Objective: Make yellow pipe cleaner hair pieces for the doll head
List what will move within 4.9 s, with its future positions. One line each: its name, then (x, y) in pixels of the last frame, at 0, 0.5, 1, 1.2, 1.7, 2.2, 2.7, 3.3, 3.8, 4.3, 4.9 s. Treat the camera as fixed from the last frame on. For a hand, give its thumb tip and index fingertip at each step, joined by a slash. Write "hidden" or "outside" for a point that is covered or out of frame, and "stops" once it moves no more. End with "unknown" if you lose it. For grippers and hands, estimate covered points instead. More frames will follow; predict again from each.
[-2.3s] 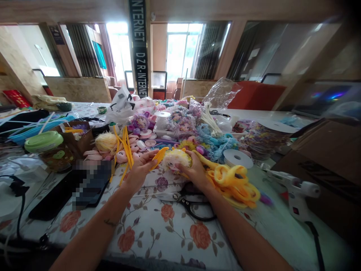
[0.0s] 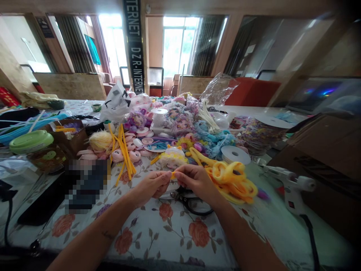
folded yellow pipe cleaner piece: (172, 175) (171, 173) (173, 173) (175, 173) (174, 173) (171, 177) (172, 174) (174, 169) (173, 166) (169, 172) (165, 173)
left hand: (172, 170)/(162, 184) (165, 164)/(160, 182) (174, 176)/(162, 188) (173, 173)/(163, 185) (174, 176)/(166, 192) (174, 179)/(169, 188) (172, 174)/(166, 183) (168, 169)/(163, 180) (166, 167)/(160, 178) (171, 177)/(172, 167) (165, 175)/(164, 171)
right hand: (175, 173)/(175, 178) (177, 169)/(176, 174) (182, 166)/(181, 171) (182, 167)/(183, 173) (184, 165)/(185, 172) (177, 174)/(175, 178) (176, 171)/(177, 181) (181, 165)/(182, 175) (184, 163)/(186, 173) (174, 170)/(176, 181) (173, 175)/(170, 174)

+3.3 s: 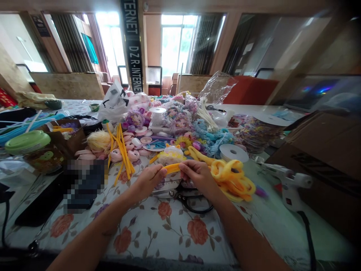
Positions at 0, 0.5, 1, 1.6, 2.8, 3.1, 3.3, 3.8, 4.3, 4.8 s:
folded yellow pipe cleaner piece: (172, 168) (171, 165) (168, 171) (163, 172) (164, 169) (169, 170) (168, 174) (171, 175) (171, 168) (170, 161)
left hand: (166, 168)/(161, 179) (164, 166)/(158, 176) (170, 176)/(170, 165) (164, 173)/(163, 169) (164, 163)/(168, 169) (168, 170)/(169, 176) (172, 176)/(171, 182) (170, 172)/(163, 183) (166, 165)/(160, 177) (163, 163)/(162, 157)
right hand: (179, 164)/(180, 174) (182, 161)/(184, 171) (173, 169)/(174, 180) (172, 174)/(168, 173) (161, 184)/(158, 186) (173, 168)/(173, 170) (172, 170)/(174, 173) (174, 171)/(177, 180) (177, 166)/(180, 173) (182, 160)/(186, 169)

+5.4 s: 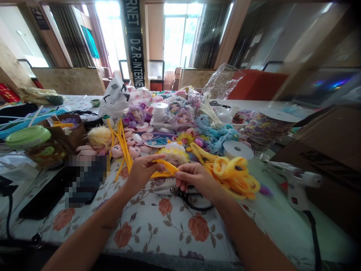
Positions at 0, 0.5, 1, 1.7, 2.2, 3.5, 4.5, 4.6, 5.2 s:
folded yellow pipe cleaner piece: (168, 166) (166, 163) (165, 165) (163, 163) (162, 162) (161, 163) (166, 157) (165, 157) (161, 165)
left hand: (164, 164)/(165, 156) (164, 161)/(162, 151) (163, 160)/(160, 156) (162, 160)/(161, 161) (165, 161)/(163, 162) (164, 161)/(163, 164) (151, 150)/(151, 159) (159, 155)/(160, 157) (159, 158)/(156, 157)
right hand: (175, 173)/(176, 180) (172, 172)/(175, 180) (169, 175)/(169, 181) (169, 172)/(173, 181) (167, 170)/(171, 179) (167, 175)/(171, 185) (170, 168)/(171, 177) (170, 168)/(171, 178) (169, 175)/(172, 185)

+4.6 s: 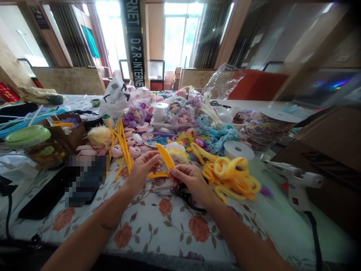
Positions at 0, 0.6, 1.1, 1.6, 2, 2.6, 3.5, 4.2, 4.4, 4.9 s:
folded yellow pipe cleaner piece: (166, 157) (162, 164) (161, 165) (165, 164) (164, 165) (166, 165) (163, 167) (164, 165) (163, 167) (170, 158)
left hand: (159, 155)/(160, 157) (159, 158)/(156, 157) (151, 152)/(148, 152) (159, 156)/(158, 158) (157, 157)/(155, 157) (167, 166)/(167, 159) (154, 157)/(160, 157) (163, 160)/(161, 158) (157, 157)/(160, 156) (139, 144)/(144, 146)
right hand: (171, 168)/(171, 178) (169, 175)/(172, 186) (167, 176)/(168, 185) (170, 172)/(173, 183) (169, 171)/(171, 182) (173, 173)/(174, 182) (169, 176)/(171, 185) (168, 174)/(168, 186) (167, 175)/(167, 186) (173, 166)/(173, 176)

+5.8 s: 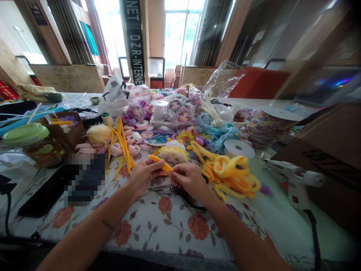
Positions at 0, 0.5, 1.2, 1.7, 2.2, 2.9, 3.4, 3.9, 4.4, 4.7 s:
folded yellow pipe cleaner piece: (162, 163) (163, 163) (161, 163) (162, 163) (160, 164) (162, 162) (162, 162) (162, 161) (167, 155) (171, 151)
left hand: (165, 161)/(163, 163) (159, 155)/(159, 157) (169, 170)/(168, 163) (158, 155)/(158, 151) (153, 154)/(153, 150) (165, 160)/(163, 163) (156, 153)/(154, 153) (153, 150)/(153, 151) (157, 154)/(159, 153) (160, 176)/(157, 176)
right hand: (168, 173)/(171, 181) (167, 173)/(172, 182) (170, 173)/(171, 181) (168, 171)/(169, 179) (165, 173)/(164, 181) (168, 170)/(171, 180) (166, 169)/(169, 180) (169, 168)/(169, 178) (173, 163)/(173, 171) (177, 159)/(176, 166)

